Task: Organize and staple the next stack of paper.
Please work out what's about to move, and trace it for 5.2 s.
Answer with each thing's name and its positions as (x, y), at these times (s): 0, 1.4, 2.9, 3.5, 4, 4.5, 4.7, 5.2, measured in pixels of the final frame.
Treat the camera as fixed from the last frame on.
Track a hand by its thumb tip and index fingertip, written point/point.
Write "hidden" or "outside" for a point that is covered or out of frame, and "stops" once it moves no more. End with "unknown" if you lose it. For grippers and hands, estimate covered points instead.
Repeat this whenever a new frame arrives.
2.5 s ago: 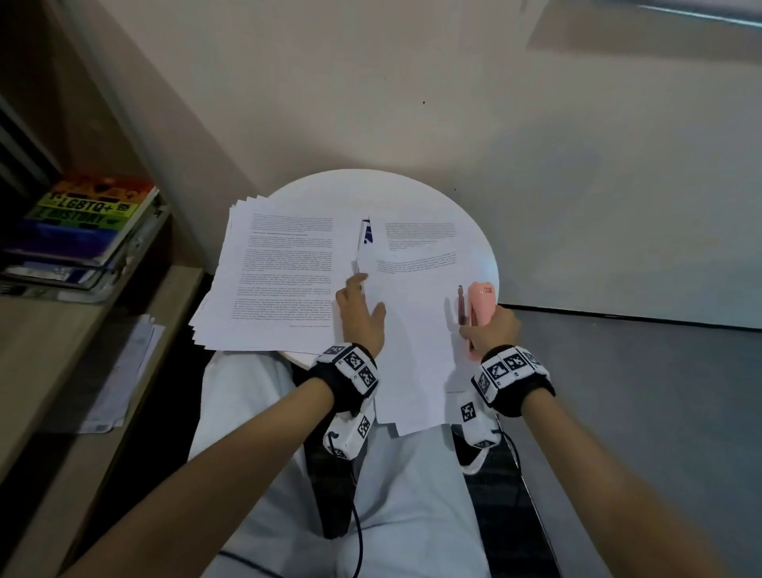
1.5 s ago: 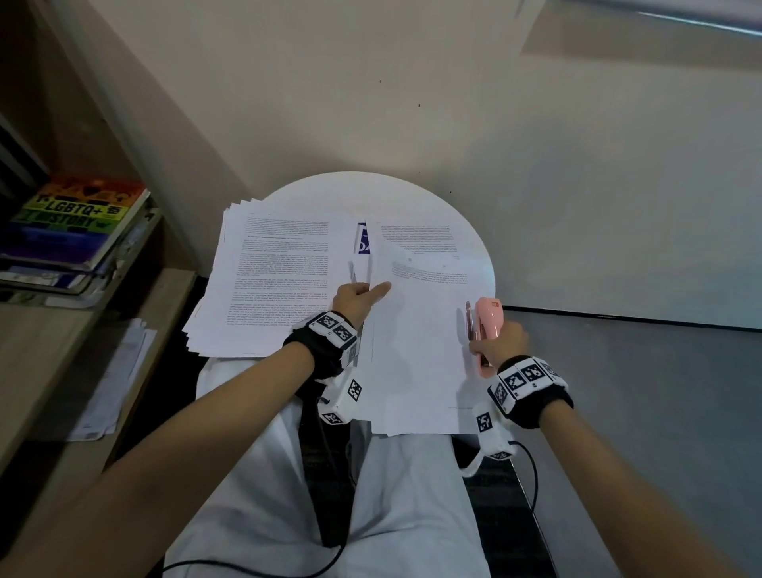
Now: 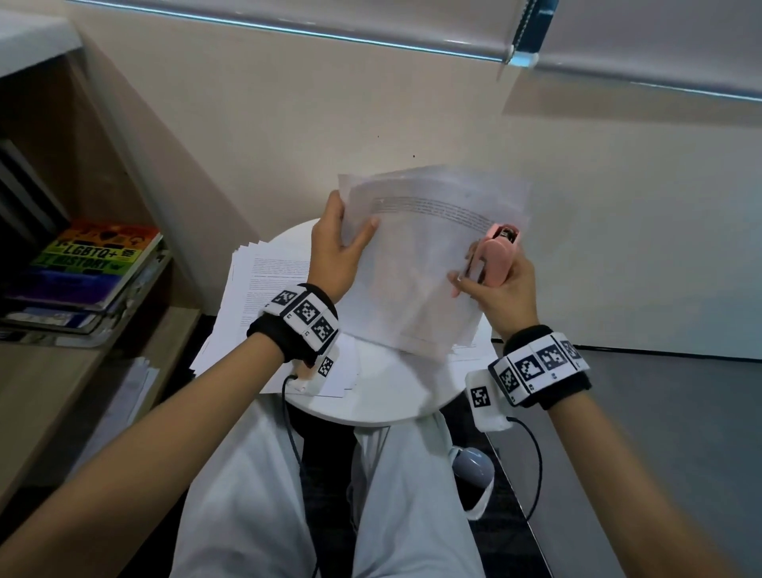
pink stapler: (497, 254) (479, 238) (477, 237) (451, 199) (503, 209) (471, 239) (484, 232) (534, 165)
paper set with a few lines of text: (419, 260) (408, 244) (402, 251) (395, 243) (404, 223) (406, 249) (405, 251) (400, 241)
left hand: (374, 218)/(360, 208) (379, 230)/(348, 206) (379, 230)/(375, 204) (385, 239)/(378, 216) (360, 202)/(329, 162) (377, 227)/(347, 200) (378, 219)/(348, 197) (356, 198)/(347, 199)
right hand: (448, 276)/(472, 255) (434, 259)/(458, 239) (435, 244)/(461, 249) (418, 222)/(433, 201) (450, 234)/(468, 222) (424, 260)/(454, 243) (435, 246)/(464, 243) (472, 180)/(518, 146)

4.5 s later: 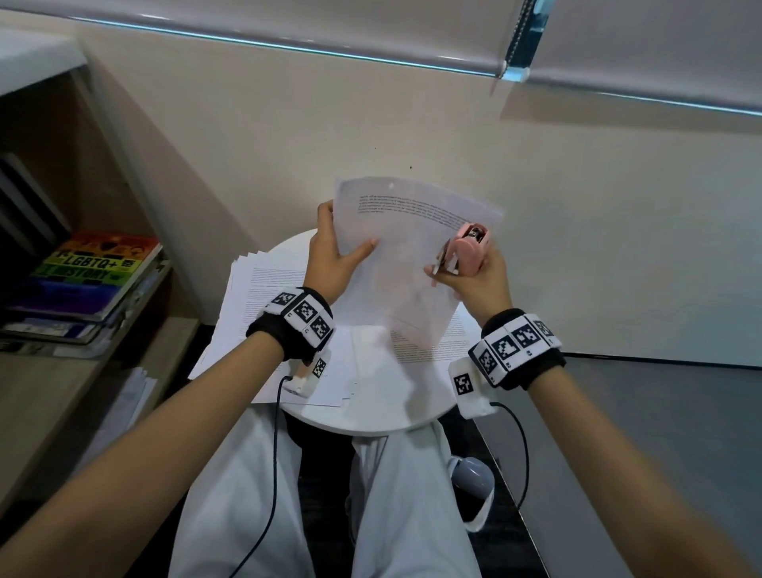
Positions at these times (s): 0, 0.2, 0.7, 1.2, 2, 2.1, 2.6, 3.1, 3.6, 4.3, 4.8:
pink stapler: (467, 249) (480, 242) (526, 177) (396, 117) (376, 139) (376, 138) (461, 86) (540, 269) (487, 360) (350, 345) (325, 357)
paper set with a few lines of text: (402, 259) (401, 261) (398, 252) (379, 250) (417, 247) (421, 244) (400, 261) (439, 335) (425, 328) stops
left hand: (374, 237)/(345, 211) (375, 229)/(345, 208) (354, 209)/(345, 210) (350, 204)/(350, 211) (361, 214)/(351, 219) (365, 225)/(353, 224) (363, 231)/(348, 215) (385, 306)/(389, 296) (401, 326)/(369, 293) (273, 321)/(232, 311) (274, 320)/(238, 307)
right hand: (421, 270)/(451, 252) (431, 255)/(460, 253) (466, 192)/(511, 159) (381, 88)/(391, 95) (360, 119)/(377, 124) (357, 121)/(375, 125) (449, 37)/(458, 51) (537, 239)/(532, 242) (471, 341)/(476, 349) (334, 357)/(329, 342) (306, 368)/(312, 340)

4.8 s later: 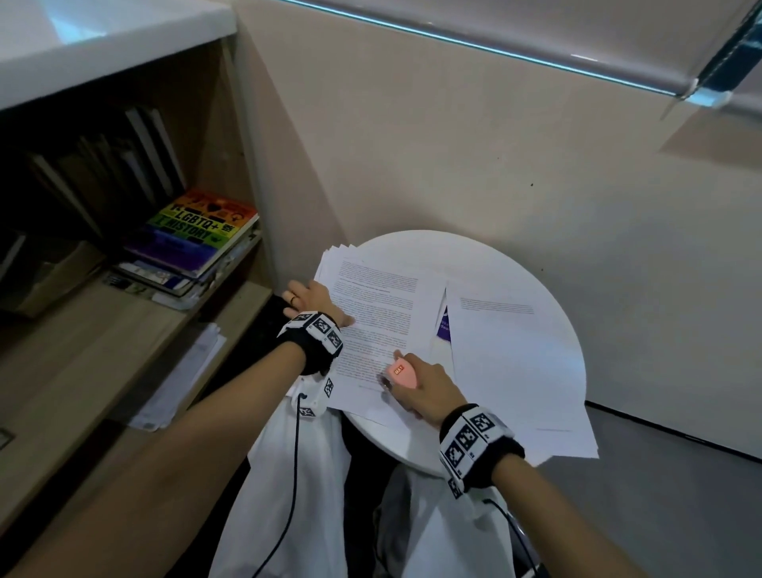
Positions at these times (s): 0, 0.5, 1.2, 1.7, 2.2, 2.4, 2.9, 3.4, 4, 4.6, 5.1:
pink stapler: (404, 377) (402, 378) (404, 379) (446, 372) (464, 383) (466, 385) (574, 359) (496, 363) (466, 328) (469, 320) (498, 297)
paper set with a full page of text: (369, 331) (372, 331) (374, 327) (364, 334) (363, 355) (363, 361) (431, 354) (488, 409) (494, 410) stops
left hand: (355, 320)/(322, 298) (355, 314)/(314, 290) (344, 289)/(341, 280) (331, 277)/(348, 259) (330, 284)/(340, 285) (328, 287)/(336, 293) (395, 311)/(385, 291) (464, 383)/(450, 348) (462, 389)/(445, 329) stops
right hand: (386, 387)/(391, 353) (376, 389)/(390, 352) (385, 384)/(396, 349) (423, 359)/(427, 350) (445, 365)/(448, 355) (448, 362)/(452, 357) (557, 340)/(573, 329) (487, 355)/(495, 354) (463, 326)/(477, 331) (465, 318)/(480, 322) (494, 299)/(505, 304)

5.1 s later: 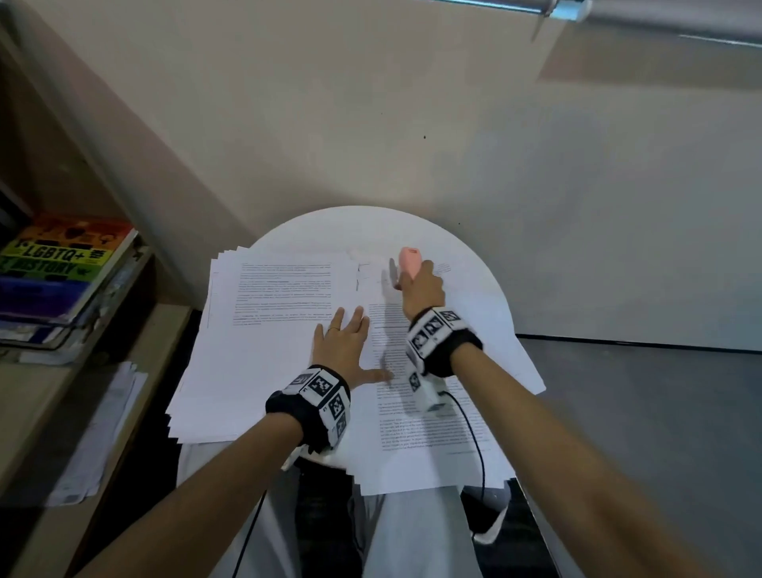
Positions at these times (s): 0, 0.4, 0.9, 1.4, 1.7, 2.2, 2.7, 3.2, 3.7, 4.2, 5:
pink stapler: (411, 267) (465, 314) (468, 309) (465, 297) (472, 265) (487, 312) (569, 381) (749, 577) outside (693, 497) (478, 343)
left hand: (393, 375)/(366, 314) (427, 361)/(413, 310) (426, 368)/(442, 323) (427, 368)/(442, 322) (429, 360)/(440, 324) (469, 325)/(467, 322) (535, 360)/(530, 361) (541, 523)/(553, 537) (498, 500)/(491, 494) (579, 507)/(581, 518) (389, 374)/(353, 331)
right hand: (405, 271)/(420, 272) (461, 318)/(476, 321) (461, 311)/(478, 314) (461, 306)/(480, 301) (469, 272)/(487, 269) (481, 316)/(503, 320) (558, 391)/(585, 397) (732, 577)/outside outside (676, 483)/(685, 493) (459, 373)/(474, 362)

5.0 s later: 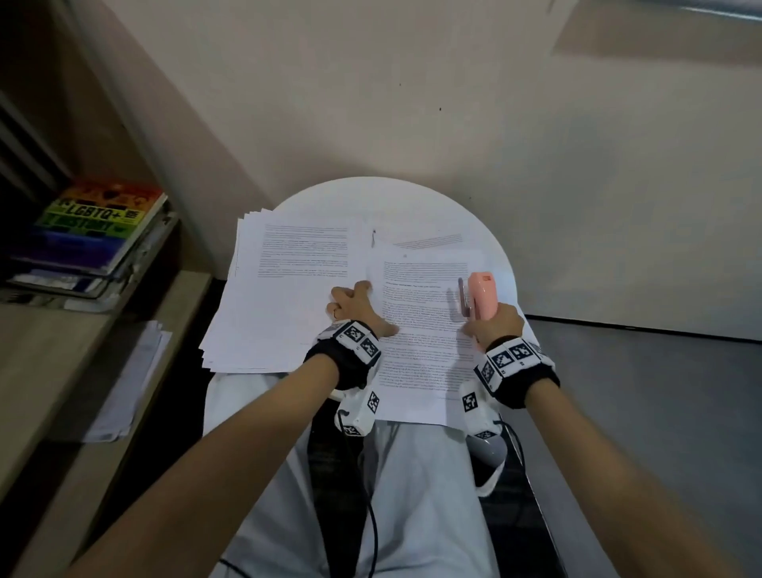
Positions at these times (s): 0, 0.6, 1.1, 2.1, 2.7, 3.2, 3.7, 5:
pink stapler: (482, 303) (520, 309) (496, 309) (490, 235) (531, 188) outside outside (511, 279)
paper set with a full page of text: (426, 334) (441, 335) (440, 335) (417, 222) (410, 208) (395, 203) (412, 174) (452, 290)
left hand: (399, 326)/(367, 287) (391, 316)/(374, 288) (407, 296)/(393, 283) (384, 218)/(368, 189) (364, 186)/(361, 168) (364, 189)/(359, 156) (363, 161)/(355, 128) (411, 299)/(401, 267)
right hand: (464, 330)/(478, 321) (493, 336)/(507, 325) (478, 333)/(493, 330) (445, 250)/(489, 220) (474, 201)/(515, 179) outside outside/(347, 11) (492, 268)/(500, 285)

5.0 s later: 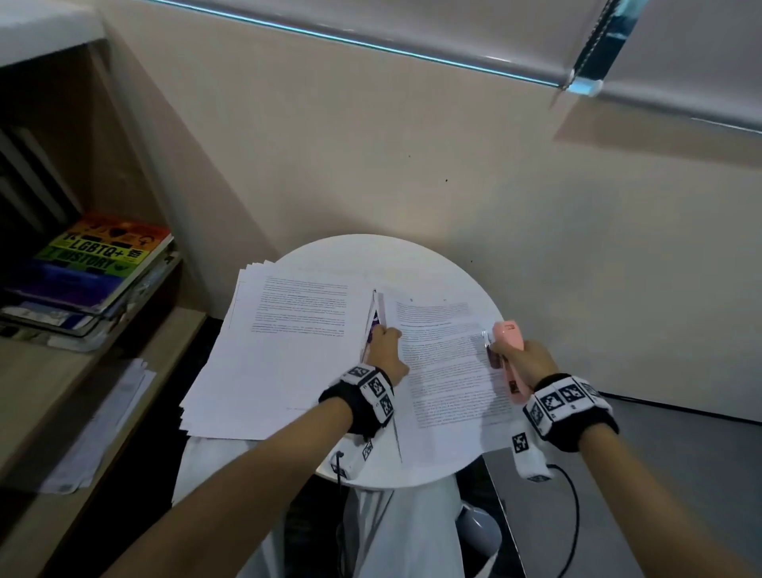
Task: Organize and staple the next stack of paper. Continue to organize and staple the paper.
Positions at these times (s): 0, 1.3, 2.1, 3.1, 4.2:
pink stapler: (511, 355) (330, 373) (479, 349) (386, 339) (468, 369)
paper set with a half page of text: (286, 348) (302, 341) (407, 403) (409, 435) (413, 436)
left hand: (407, 366)/(399, 331) (261, 309)/(250, 312) (364, 351)/(338, 320) (376, 390)/(361, 354) (416, 405)/(419, 354)
right hand: (491, 341)/(499, 361) (307, 389)/(328, 371) (453, 325)/(465, 345) (382, 343)/(396, 320) (461, 368)/(479, 360)

